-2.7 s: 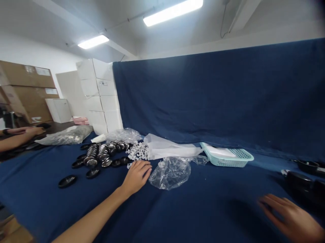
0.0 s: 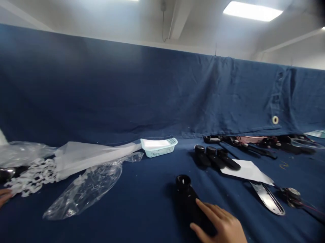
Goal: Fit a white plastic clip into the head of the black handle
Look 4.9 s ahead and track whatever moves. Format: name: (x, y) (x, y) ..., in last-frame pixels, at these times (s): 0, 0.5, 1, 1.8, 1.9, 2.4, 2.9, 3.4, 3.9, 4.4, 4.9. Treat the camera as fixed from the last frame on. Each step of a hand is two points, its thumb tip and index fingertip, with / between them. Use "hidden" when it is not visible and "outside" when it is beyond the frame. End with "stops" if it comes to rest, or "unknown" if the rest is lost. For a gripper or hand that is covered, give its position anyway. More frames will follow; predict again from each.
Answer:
black handle with round head: (194, 206) (185, 208) (182, 204) (187, 212) stops
round white plastic clip: hidden (172, 169) (177, 170) (183, 191) (183, 191) (182, 192) (182, 191) (183, 175) (180, 172) (183, 182) (184, 184)
right hand: (197, 224)/(195, 202) (190, 173)/(188, 173) (184, 190)/(180, 178) (184, 209)/(180, 191) (184, 209)/(180, 191) (183, 209)/(178, 190) (182, 211)/(177, 190) (183, 210)/(177, 186) (184, 214)/(177, 184) (185, 214)/(177, 184) (184, 212)/(177, 186)

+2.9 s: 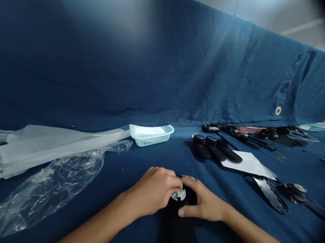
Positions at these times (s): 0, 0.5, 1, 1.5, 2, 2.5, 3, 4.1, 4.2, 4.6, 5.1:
round white plastic clip: (179, 194) (183, 175) (179, 170) (182, 184) (182, 186) (182, 189) (183, 188) (180, 188) (180, 187) (177, 187) (177, 187)
left hand: (176, 188)/(182, 194) (180, 173)/(181, 177) (182, 169)/(176, 158) (185, 192)/(192, 182) (184, 184)/(189, 184) (184, 197)/(188, 189) (181, 202)/(188, 191) (175, 189)/(184, 192) (175, 189)/(183, 190) (166, 191)/(178, 187) (169, 193)/(178, 191)
right hand: (178, 219)/(172, 189) (179, 218)/(171, 184) (181, 223)/(171, 181) (181, 224)/(172, 181) (180, 220)/(172, 184) (180, 220)/(171, 185) (180, 218)/(172, 187) (179, 213)/(179, 181) (179, 211)/(182, 184) (179, 209)/(181, 188) (179, 208)/(182, 190)

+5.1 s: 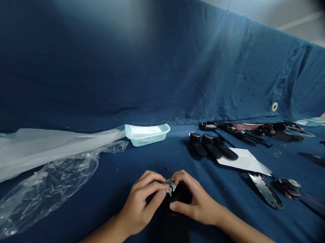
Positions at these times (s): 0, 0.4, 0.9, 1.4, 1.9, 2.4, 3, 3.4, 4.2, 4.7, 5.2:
black handle with round head: (177, 217) (174, 220) (172, 223) (168, 223) (167, 224) (167, 237) (173, 240) (173, 240) outside (172, 234) (170, 232)
round white plastic clip: (171, 187) (173, 189) (173, 189) (172, 190) (172, 193) (172, 199) (172, 208) (172, 209) (175, 204) (173, 203) (170, 198)
left hand: (163, 193)/(171, 191) (166, 196)/(173, 194) (168, 196)/(173, 195) (164, 192)/(170, 192) (169, 193)/(174, 187) (176, 221)/(169, 176) (177, 229)/(172, 185) (176, 232)/(171, 185) (176, 235)/(171, 187) (174, 229)/(170, 188) (171, 220)/(166, 187)
right hand: (173, 208)/(175, 189) (172, 210)/(176, 192) (171, 212)/(175, 195) (170, 210)/(173, 197) (171, 209)/(169, 199) (175, 202)/(166, 203) (176, 207)/(165, 209) (175, 207)/(181, 220) (174, 183)/(168, 192) (183, 177)/(173, 190) (174, 193)/(159, 182)

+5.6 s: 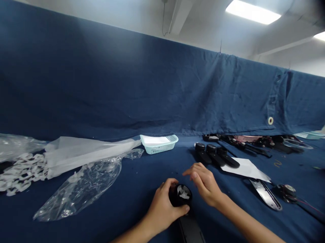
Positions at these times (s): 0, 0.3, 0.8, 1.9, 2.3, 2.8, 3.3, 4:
black handle with round head: (187, 217) (188, 217) (187, 215) (187, 213) (187, 211) (188, 209) (189, 207) (188, 205)
left hand: (187, 210)/(180, 186) (186, 210)/(180, 186) (186, 208)/(180, 183) (186, 208)/(181, 183) (182, 204)/(178, 179) (180, 203)/(180, 180) (183, 205)/(182, 181) (186, 210)/(182, 184)
right hand: (193, 173)/(182, 178) (187, 173)/(183, 183) (193, 170)/(190, 187) (194, 176)/(187, 184) (196, 179)/(188, 183) (202, 192)/(190, 186) (205, 201)/(192, 191) (201, 209)/(186, 196)

